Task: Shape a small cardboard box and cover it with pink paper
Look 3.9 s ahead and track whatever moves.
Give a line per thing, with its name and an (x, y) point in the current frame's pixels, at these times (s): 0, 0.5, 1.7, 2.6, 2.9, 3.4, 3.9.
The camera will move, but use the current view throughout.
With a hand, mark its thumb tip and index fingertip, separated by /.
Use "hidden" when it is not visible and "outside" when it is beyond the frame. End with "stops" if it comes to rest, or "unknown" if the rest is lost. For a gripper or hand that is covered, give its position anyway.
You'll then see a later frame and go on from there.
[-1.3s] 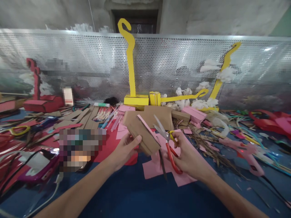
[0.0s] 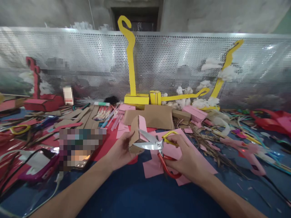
small cardboard box with pink paper: (138, 134) (138, 135) (137, 131) (133, 128) (131, 127) stops
left hand: (135, 132)/(138, 133) (135, 132)/(137, 135) (136, 132)/(137, 136) (134, 131)/(138, 128) (134, 132)/(136, 128) (135, 132)/(135, 122) (134, 131)/(135, 124)
right hand: (164, 155)/(165, 141) (166, 153)/(166, 147) (166, 153)/(168, 147) (166, 150)/(171, 143) (166, 150)/(170, 143) (164, 150)/(173, 148) (166, 150)/(177, 149)

